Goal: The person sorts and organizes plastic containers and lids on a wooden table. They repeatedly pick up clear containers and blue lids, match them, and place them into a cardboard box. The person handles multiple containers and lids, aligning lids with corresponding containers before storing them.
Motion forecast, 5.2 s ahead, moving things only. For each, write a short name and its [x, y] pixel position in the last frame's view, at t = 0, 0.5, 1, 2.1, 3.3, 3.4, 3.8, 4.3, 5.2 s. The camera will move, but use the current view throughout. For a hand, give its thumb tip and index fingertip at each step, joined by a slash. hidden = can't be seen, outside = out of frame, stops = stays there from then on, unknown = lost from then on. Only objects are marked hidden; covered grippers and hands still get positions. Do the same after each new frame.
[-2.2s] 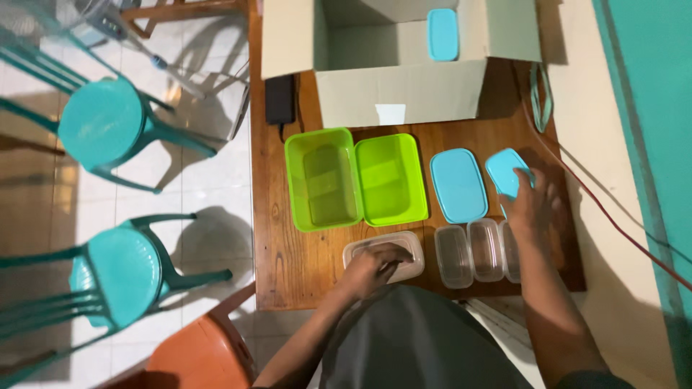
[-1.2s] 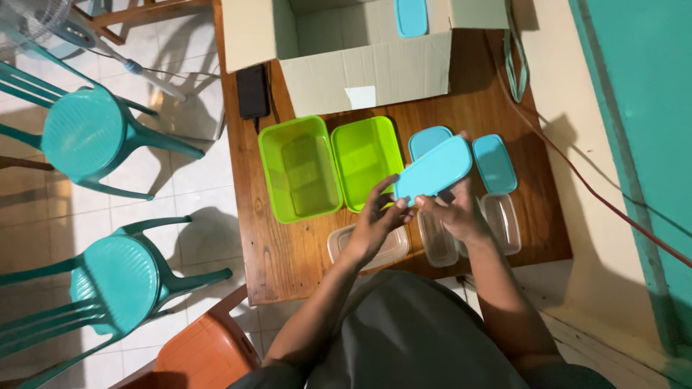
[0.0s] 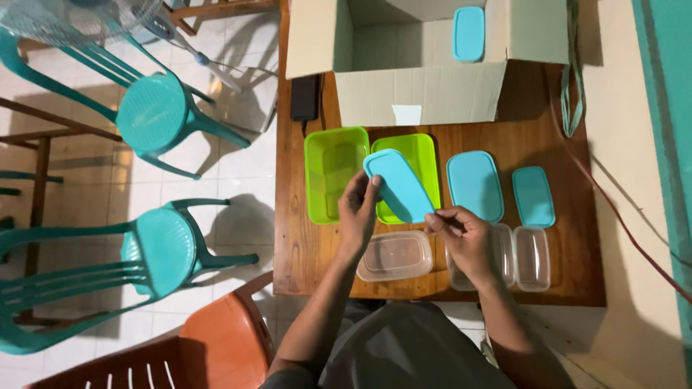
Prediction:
light blue rectangular lid: [399, 186] [372, 179] [352, 193] [321, 209] [335, 210] [341, 196] [355, 182] [353, 187] [362, 196]
clear rectangular plastic container: [531, 258] [531, 258] [531, 258] [531, 258] [522, 221] [491, 208] [390, 183] [378, 190] hidden
left hand: [376, 181]/[376, 167] [361, 209]/[363, 189] [325, 212]/[331, 195] [319, 228]/[319, 192] [339, 231]/[332, 190] [345, 216]/[333, 178] [337, 184]/[349, 174] [336, 191]/[344, 176] [344, 200]/[350, 178]
right hand: [432, 219]/[431, 215] [392, 221]/[389, 217] [369, 208]/[377, 180] [378, 237]/[376, 224] [532, 247]/[541, 244] [499, 238]/[510, 231] [397, 216]/[404, 210] [381, 227]/[396, 194] [375, 238]/[390, 203]

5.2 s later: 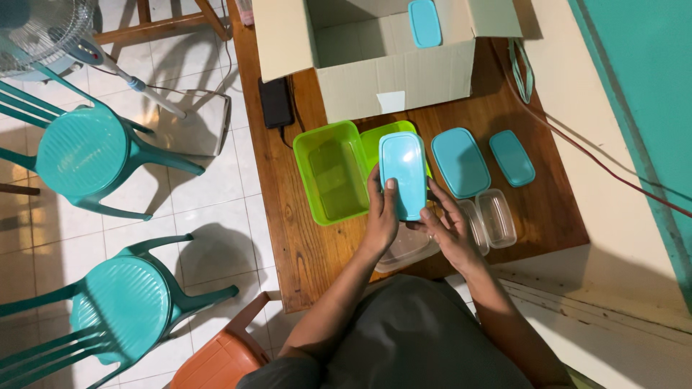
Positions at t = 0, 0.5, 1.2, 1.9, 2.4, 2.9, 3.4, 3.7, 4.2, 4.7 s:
light blue rectangular lid: [403, 176] [404, 179] [409, 184] [425, 172] [438, 187] [423, 185] [417, 189] [405, 212] [412, 219] [455, 195]
clear rectangular plastic container: hidden hidden hidden hidden hidden [431, 173] [426, 182] [406, 204] hidden hidden
left hand: [389, 182]/[384, 163] [390, 184]/[382, 165] [394, 188]/[388, 166] [408, 194]/[400, 175] [417, 204]/[413, 183] [406, 190]/[378, 156] [417, 199]/[366, 125] [385, 176]/[381, 169] [422, 181]/[408, 179] [447, 193]/[431, 161]
right hand: [426, 212]/[429, 179] [425, 215]/[428, 186] [431, 206]/[435, 178] [438, 187]/[443, 165] [478, 160]/[455, 145] [492, 185]/[463, 150] [459, 215]/[467, 162] [442, 226]/[437, 186] [428, 223]/[424, 188] [480, 211]/[467, 182]

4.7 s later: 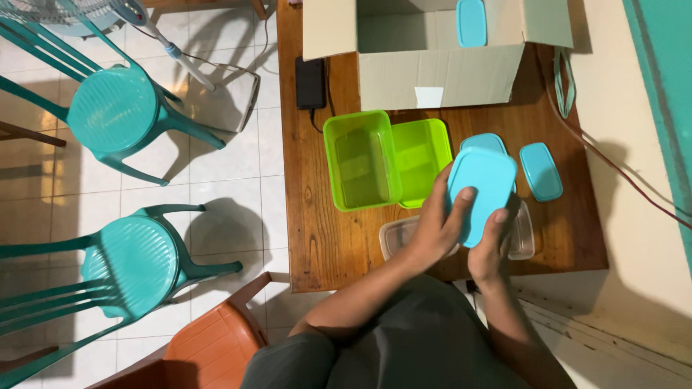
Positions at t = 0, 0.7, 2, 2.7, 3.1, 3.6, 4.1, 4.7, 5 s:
light blue rectangular lid: [480, 194] [460, 184] [433, 157] [468, 132] [487, 123] [491, 118] [488, 118] [426, 129] [402, 140]
left hand: [472, 191]/[460, 158] [464, 216]/[436, 156] [386, 185]/[387, 146] [463, 172]/[432, 109] [478, 168]/[447, 106] [481, 159]/[454, 106] [479, 157]/[448, 108] [431, 175]/[388, 125] [404, 185]/[368, 135]
right hand: [504, 214]/[493, 184] [489, 168]/[468, 144] [431, 198]/[441, 152] [469, 175]/[464, 151] [488, 164]/[480, 141] [499, 148]/[492, 129] [492, 154]/[490, 129] [414, 175]/[411, 151] [384, 190]/[384, 166]

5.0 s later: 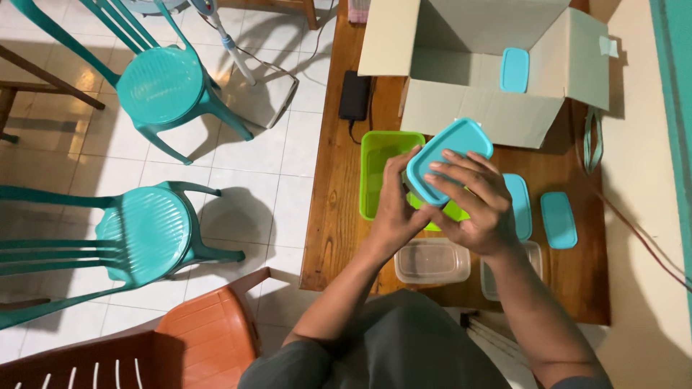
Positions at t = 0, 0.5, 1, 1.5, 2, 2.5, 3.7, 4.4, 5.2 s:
light blue rectangular lid: [449, 161] [420, 176] [444, 167] [472, 192] [476, 192] [473, 188] [476, 193] [500, 206] [511, 192]
clear rectangular plastic container: hidden hidden hidden [466, 231] [463, 216] [460, 204] [470, 209] [479, 218] [470, 221]
left hand: [439, 204]/[415, 151] [417, 216]/[389, 181] [446, 214]/[407, 171] [431, 193]/[469, 189] [458, 201]/[440, 171] [466, 214]/[429, 167] [476, 211]/[435, 161] [485, 230]/[451, 169] [465, 226]/[447, 171]
right hand: [425, 204]/[429, 181] [397, 218]/[396, 197] [429, 222]/[424, 204] [483, 242]/[476, 224] [487, 246]/[484, 219] [492, 235]/[486, 214] [514, 229]/[506, 218] [512, 230]/[508, 209] [541, 202]/[538, 179]

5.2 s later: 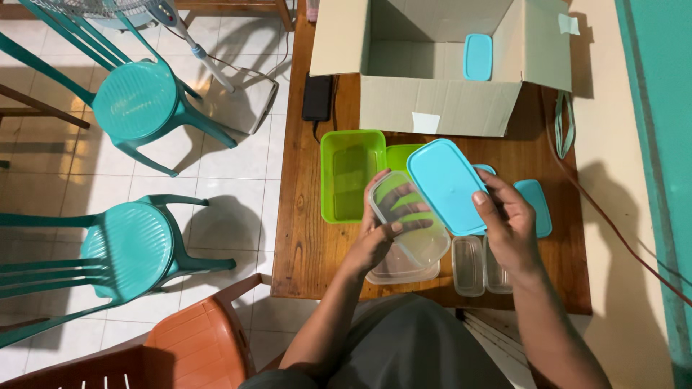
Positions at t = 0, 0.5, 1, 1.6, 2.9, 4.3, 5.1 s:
light blue rectangular lid: [450, 187] [450, 194] [455, 191] [464, 204] [423, 187] [412, 201] [421, 200]
clear rectangular plastic container: [409, 219] [400, 221] [402, 218] [401, 197] [401, 205] [390, 194] [406, 203]
left hand: [401, 225]/[387, 169] [388, 203]/[385, 169] [394, 211]/[392, 178] [404, 221]/[373, 174] [413, 230]/[376, 178] [408, 226]/[374, 185] [429, 251]/[390, 190]
right hand: [477, 196]/[477, 172] [460, 210]/[471, 174] [461, 206]/[469, 175] [472, 207]/[478, 178] [447, 188]/[471, 170] [414, 211]/[421, 189] [413, 217]/[410, 185]

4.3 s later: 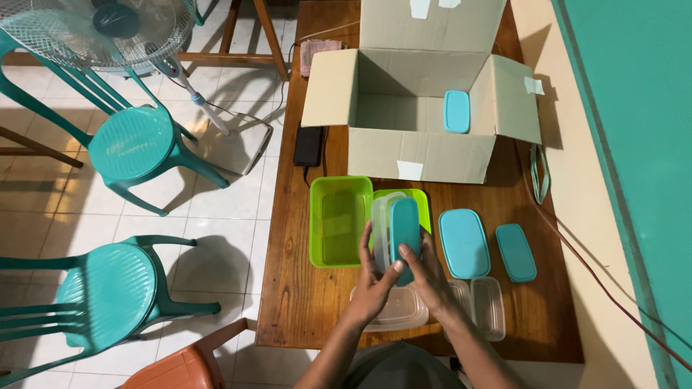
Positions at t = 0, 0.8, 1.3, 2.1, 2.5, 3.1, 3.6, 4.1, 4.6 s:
light blue rectangular lid: [404, 239] [413, 238] [408, 238] [358, 267] [355, 255] [377, 251] [399, 249] [442, 194] [447, 107]
clear rectangular plastic container: [384, 232] [399, 241] [394, 242] hidden hidden hidden hidden hidden hidden
left hand: [401, 264]/[368, 223] [422, 288]/[383, 228] [421, 290]/[378, 230] [335, 236]/[348, 233] [351, 254]/[346, 237] [359, 272]/[363, 237] [383, 235]/[383, 226] [430, 195]/[432, 198] [438, 115]/[427, 97]
right hand: [406, 249]/[412, 227] [406, 255]/[402, 224] [401, 266]/[406, 222] [385, 274]/[370, 261] [382, 266]/[370, 257] [398, 225]/[384, 213] [437, 250]/[428, 230] [465, 241]/[459, 230] [459, 272]/[450, 266]

